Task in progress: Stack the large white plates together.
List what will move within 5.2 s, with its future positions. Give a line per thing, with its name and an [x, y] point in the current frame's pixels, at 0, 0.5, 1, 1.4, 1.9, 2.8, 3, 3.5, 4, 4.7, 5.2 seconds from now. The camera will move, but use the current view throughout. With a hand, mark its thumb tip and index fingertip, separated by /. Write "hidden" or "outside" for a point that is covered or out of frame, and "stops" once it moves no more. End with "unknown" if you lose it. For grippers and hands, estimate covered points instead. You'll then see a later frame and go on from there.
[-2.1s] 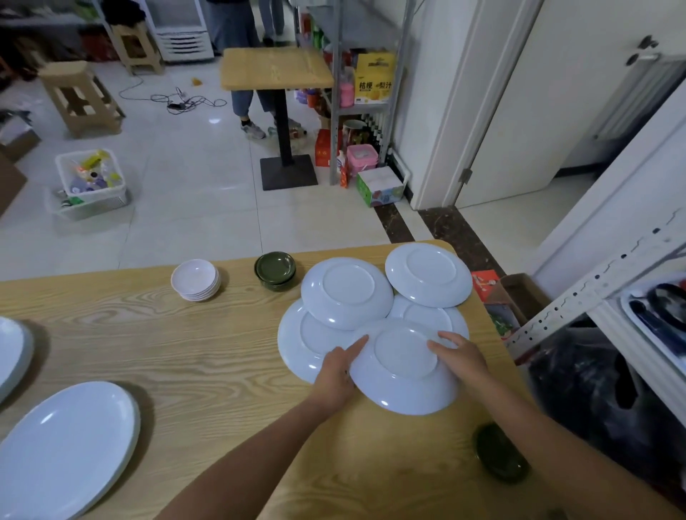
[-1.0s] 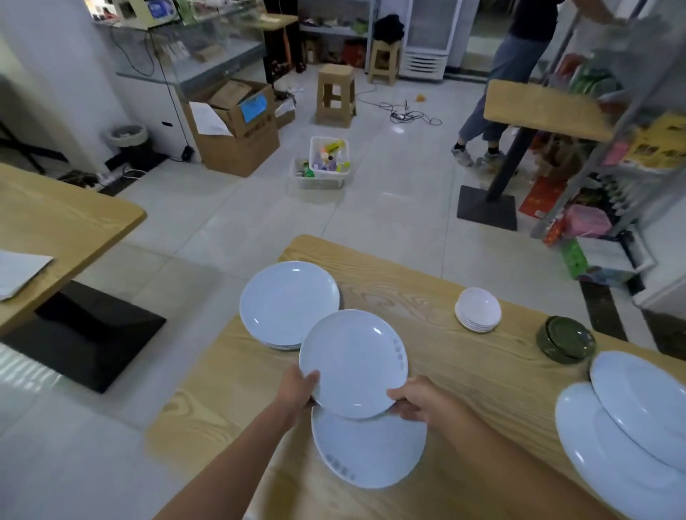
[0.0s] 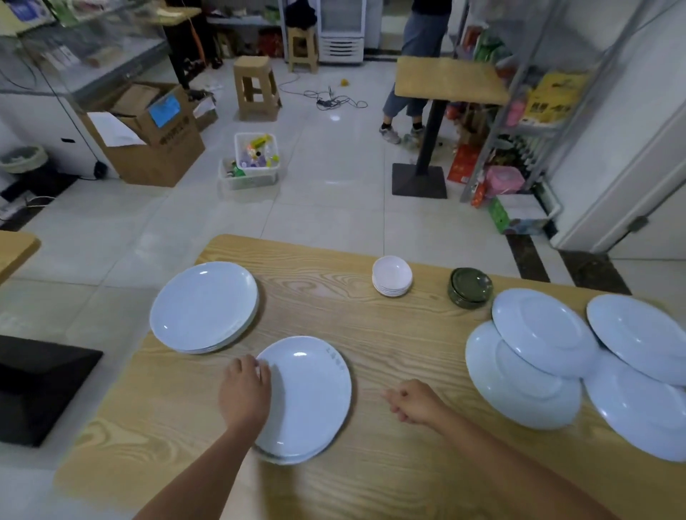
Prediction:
large white plate: [544, 330] [544, 330] [544, 329] [518, 364] [515, 377] [496, 376] [474, 370] [334, 342] [226, 315] [208, 303] [204, 304]
left hand: [261, 364]/[257, 378] [481, 388]/[483, 349] [525, 377]/[548, 338] [511, 427]/[518, 380] [510, 387]/[486, 367] [428, 351]/[436, 374] [397, 325]/[408, 341] [273, 338]/[286, 338] [188, 349]/[184, 336] [175, 343]/[170, 336] [209, 325]/[184, 319]
right hand: [381, 390]/[393, 411] [573, 387]/[571, 378] [596, 393]/[575, 344] [587, 467]/[549, 403] [571, 385]/[571, 381] [569, 353]/[569, 373] [542, 358]/[548, 362] [380, 326]/[380, 320] [258, 327]/[259, 326] [239, 308]/[246, 307] [310, 313]/[310, 294]

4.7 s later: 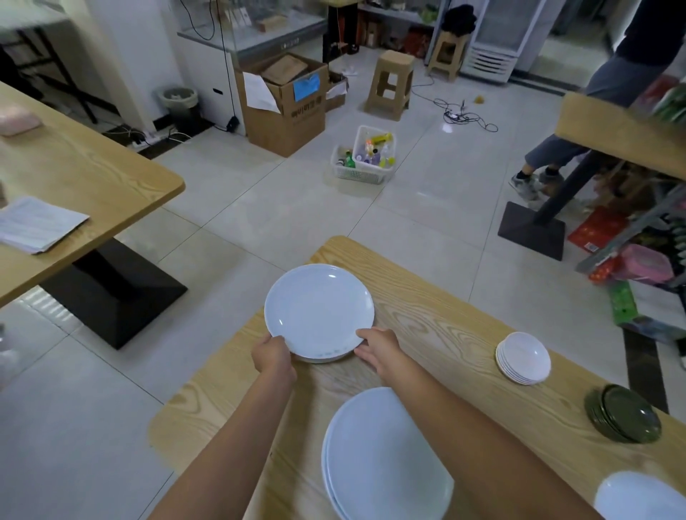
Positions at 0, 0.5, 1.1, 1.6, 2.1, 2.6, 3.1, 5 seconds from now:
large white plate: [640, 501] [640, 501] [640, 501] outside outside outside outside [325, 315]
left hand: [284, 344]/[278, 331] [325, 343]/[300, 324] [567, 484]/[543, 432] outside outside outside [580, 471]/[594, 502] [272, 326]/[271, 328]
right hand: [356, 335]/[358, 332] [431, 374]/[433, 349] outside outside outside outside outside [374, 344]/[365, 323]

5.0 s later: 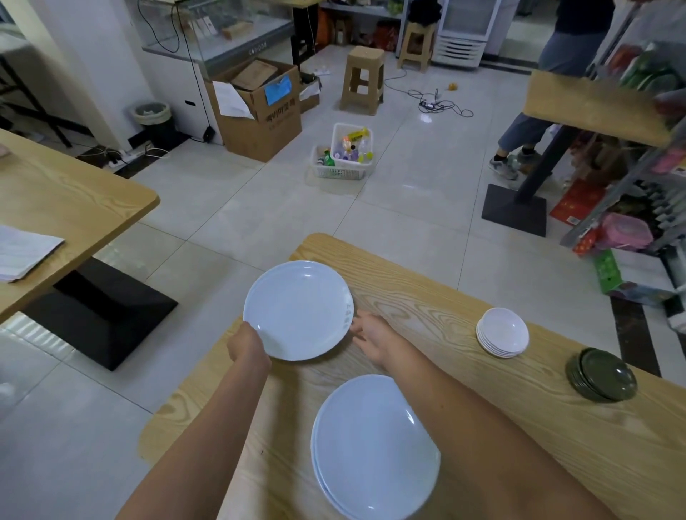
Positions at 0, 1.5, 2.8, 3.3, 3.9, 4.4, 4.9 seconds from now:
large white plate: outside outside outside outside outside [547, 460] [400, 420]
left hand: [252, 327]/[252, 329] outside outside outside outside [529, 462]/[529, 454] [354, 434]/[356, 428]
right hand: [353, 333]/[344, 314] outside outside outside outside [670, 485]/[639, 478] [469, 459]/[464, 441]

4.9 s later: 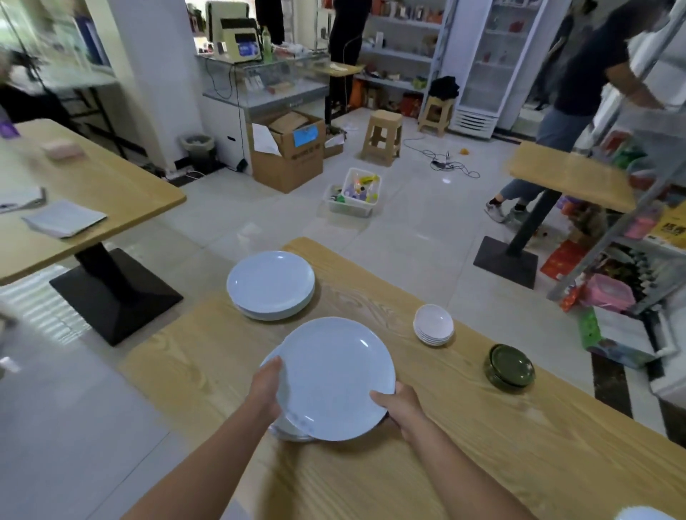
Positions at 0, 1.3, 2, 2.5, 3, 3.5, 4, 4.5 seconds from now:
large white plate: [333, 377] [278, 287] [276, 281] stops
large white plate: [645, 514] [645, 514] [645, 514] [645, 514] [645, 514] outside outside outside
left hand: [283, 358]/[289, 360] [229, 288]/[233, 286] [253, 289]/[241, 275] [319, 307]/[313, 297] [516, 428]/[500, 384] outside/[586, 478] outside outside
right hand: [369, 394]/[372, 386] [290, 296]/[292, 301] [304, 298]/[319, 285] [373, 328]/[384, 316] [571, 479]/[563, 489] outside outside outside

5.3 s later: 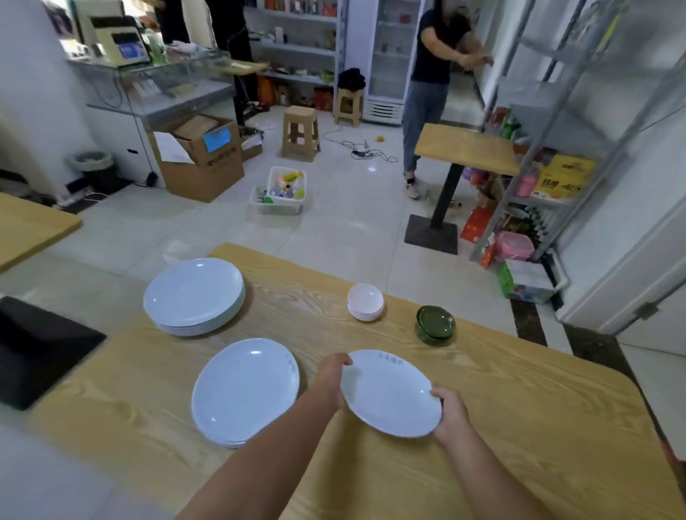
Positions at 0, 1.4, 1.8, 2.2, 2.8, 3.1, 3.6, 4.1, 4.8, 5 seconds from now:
large white plate: [390, 392] [249, 387] [243, 382] stops
left hand: [357, 364]/[359, 365] [207, 361]/[212, 365] [249, 354]/[236, 334] [318, 383]/[318, 340] [258, 357]/[252, 320] [171, 322]/[171, 308] [127, 288]/[127, 268] [158, 257]/[170, 236] [161, 218]/[194, 211] [196, 221]/[217, 209]
right hand: [424, 395]/[419, 388] [282, 365]/[280, 366] [295, 368]/[313, 370] [361, 403]/[390, 374] [310, 369]/[333, 340] [228, 336]/[257, 310] [188, 292]/[218, 276] [191, 276]/[225, 272] [207, 279]/[233, 287] [209, 282]/[230, 301]

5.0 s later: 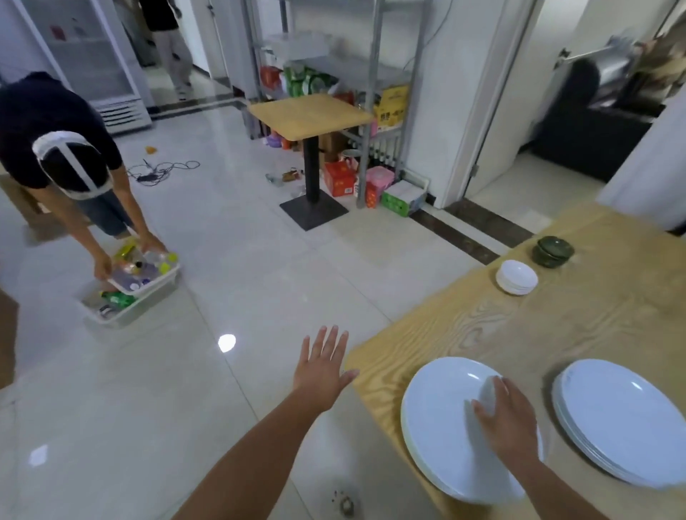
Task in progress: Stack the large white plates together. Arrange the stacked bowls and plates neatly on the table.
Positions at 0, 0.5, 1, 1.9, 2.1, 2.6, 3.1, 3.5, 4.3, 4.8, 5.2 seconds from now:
large white plate: [469, 428] [469, 428] [469, 428] [416, 376] [415, 378] [414, 387] [416, 389] [415, 385] [415, 412] stops
left hand: [357, 364]/[344, 328] [374, 315]/[359, 307] [403, 307]/[398, 336] [402, 308]/[406, 334] [405, 306]/[408, 336] [402, 309]/[406, 338] [401, 315]/[403, 339] [408, 304]/[412, 334] [418, 283]/[408, 300] [455, 264]/[441, 285] [513, 288]/[495, 305]
right hand: [473, 396]/[498, 386] [512, 412]/[551, 445] [494, 469]/[512, 474] [442, 404]/[458, 406] [438, 398]/[455, 404] [436, 417]/[452, 416] [450, 385]/[457, 402] [460, 372]/[457, 381] [485, 365]/[457, 394] [495, 384]/[465, 407] [542, 429]/[518, 425]

